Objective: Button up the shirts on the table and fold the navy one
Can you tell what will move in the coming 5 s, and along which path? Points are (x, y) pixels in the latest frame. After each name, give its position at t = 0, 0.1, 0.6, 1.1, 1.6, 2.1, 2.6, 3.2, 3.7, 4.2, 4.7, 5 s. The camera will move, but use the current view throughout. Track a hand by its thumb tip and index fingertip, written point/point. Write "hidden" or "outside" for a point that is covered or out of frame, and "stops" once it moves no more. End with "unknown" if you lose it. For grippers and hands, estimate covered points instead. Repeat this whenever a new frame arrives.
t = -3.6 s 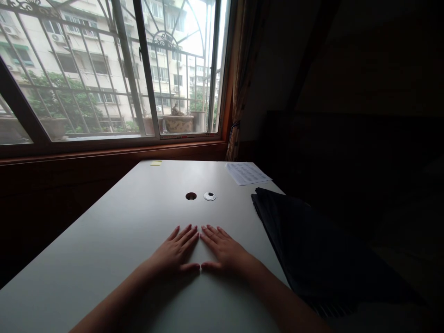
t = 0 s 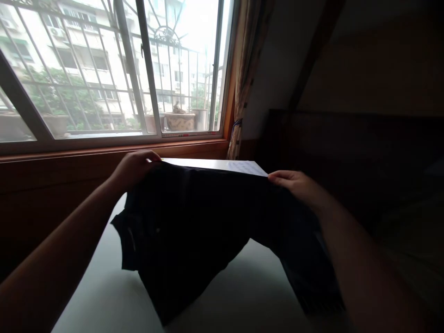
navy collared shirt: (208, 222) (212, 221) (209, 235) (198, 254) (198, 269) (212, 269) (203, 271) (196, 261) (196, 254) stops
left hand: (159, 162)/(157, 163) (163, 169)/(164, 167) (198, 301)/(209, 270) (128, 254)/(139, 257) (181, 329)/(199, 279) (148, 263)/(146, 271) (180, 214)/(183, 212) (186, 213)/(183, 211) (190, 213)/(187, 213) (192, 218)/(193, 218) (191, 215)/(194, 215) (189, 219)/(193, 213)
right hand: (269, 178)/(267, 179) (267, 183)/(265, 185) (240, 241)/(231, 224) (236, 288)/(225, 282) (221, 231)/(217, 230) (248, 239)/(248, 237) (211, 227)/(210, 228) (195, 214)/(193, 211) (195, 218)/(191, 216) (197, 220)/(194, 217) (196, 221)/(194, 219) (196, 217)/(194, 216)

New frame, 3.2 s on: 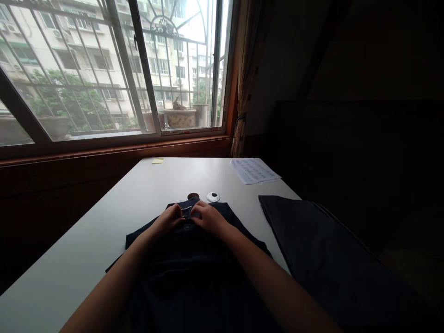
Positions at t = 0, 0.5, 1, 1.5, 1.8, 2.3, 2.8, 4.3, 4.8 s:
navy collared shirt: (194, 276) (194, 268) (196, 266) stops
left hand: (185, 218)/(182, 216) (187, 220)/(185, 219) (190, 225)/(191, 224) (189, 222)/(193, 222) (187, 225)/(191, 218) (186, 224)/(188, 223) (187, 223)/(190, 222) (186, 211)/(187, 211) (184, 210)/(186, 208)
right hand: (194, 220)/(192, 217) (194, 224)/(190, 222) (196, 226)/(193, 224) (195, 227)/(193, 226) (195, 223)/(193, 222) (194, 220)/(193, 223) (195, 219)/(194, 222) (198, 213)/(193, 214) (206, 208)/(201, 206)

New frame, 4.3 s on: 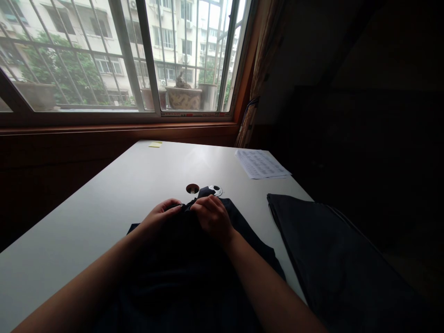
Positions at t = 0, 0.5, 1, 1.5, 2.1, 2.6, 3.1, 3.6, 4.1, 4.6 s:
left hand: (183, 208)/(184, 206) (180, 206)/(184, 202) (175, 207)/(177, 204) (177, 206)/(178, 204) (175, 199)/(174, 200) (176, 198)/(174, 201) (179, 200)/(178, 202) (178, 200)/(178, 202) (188, 219)/(193, 213) (187, 217)/(192, 217)
right hand: (198, 210)/(191, 210) (207, 205)/(202, 203) (210, 205)/(203, 210) (212, 206)/(206, 209) (214, 205)/(208, 207) (191, 224)/(183, 218) (188, 223)/(189, 223) (190, 221)/(189, 220) (194, 214)/(189, 215) (198, 216)/(190, 216)

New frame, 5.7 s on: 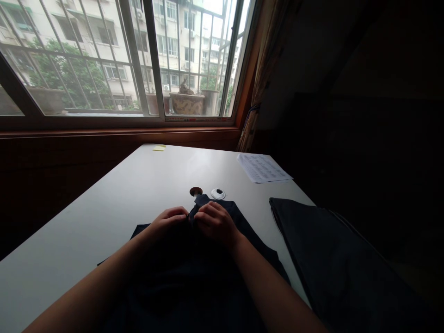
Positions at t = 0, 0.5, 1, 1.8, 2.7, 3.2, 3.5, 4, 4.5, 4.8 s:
navy collared shirt: (195, 276) (195, 276) (195, 277) (192, 288) (180, 302) (186, 280) (187, 280) (188, 284) (189, 291) (187, 289)
left hand: (187, 217)/(190, 221) (187, 220)/(192, 215) (187, 220)/(191, 204) (188, 218)/(192, 208) (143, 220)/(146, 205) (111, 270)/(113, 239) (76, 252)/(88, 235) (66, 299)/(80, 291) (152, 250)/(167, 240) (151, 247)/(157, 247)
right hand: (199, 219)/(195, 221) (205, 217)/(200, 214) (203, 217)/(199, 214) (219, 221)/(219, 197) (257, 282)/(235, 278) (220, 205)/(214, 205) (166, 288)/(163, 261) outside outside outside/(188, 324)

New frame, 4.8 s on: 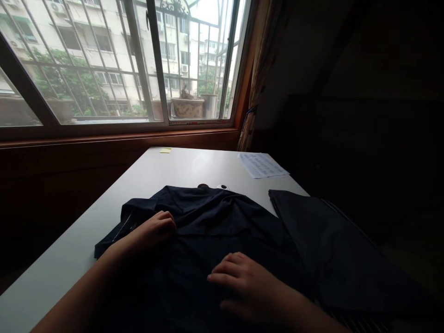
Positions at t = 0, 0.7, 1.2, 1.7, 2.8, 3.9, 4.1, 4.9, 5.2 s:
left hand: (171, 232)/(175, 232) (182, 232)/(182, 233) (183, 231)/(183, 234) (183, 230)/(184, 225) (171, 224)/(176, 222) (182, 229)/(185, 230) (188, 233)/(187, 237) (183, 228)/(180, 235) (183, 229)/(181, 233)
right hand: (225, 311)/(208, 281) (191, 237)/(189, 230) (187, 239)/(188, 234) (189, 233)/(190, 235) (192, 231)/(192, 233) (191, 230)/(191, 231) (190, 232)/(190, 232) (186, 239)/(184, 235) (188, 238)/(185, 233)

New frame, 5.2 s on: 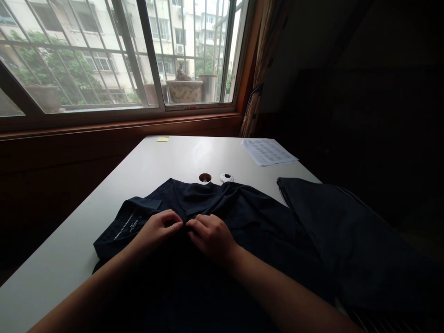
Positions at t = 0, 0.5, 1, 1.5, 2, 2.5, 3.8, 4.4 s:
navy collared shirt: (208, 256) (208, 256) (208, 252) (208, 244) (207, 241) (207, 240) (209, 250) (209, 253)
left hand: (184, 224)/(182, 228) (184, 226)/(182, 227) (184, 225)/(183, 228) (186, 230)/(184, 229) (185, 229)/(182, 232) (182, 233)/(181, 235) (182, 227)/(180, 234) (183, 228)/(181, 232)
right hand: (190, 233)/(187, 228) (191, 235)/(190, 234) (191, 237)/(191, 235) (192, 236)/(192, 237) (192, 236)/(193, 238) (191, 237)/(194, 239) (185, 239)/(194, 241) (185, 239)/(194, 244)

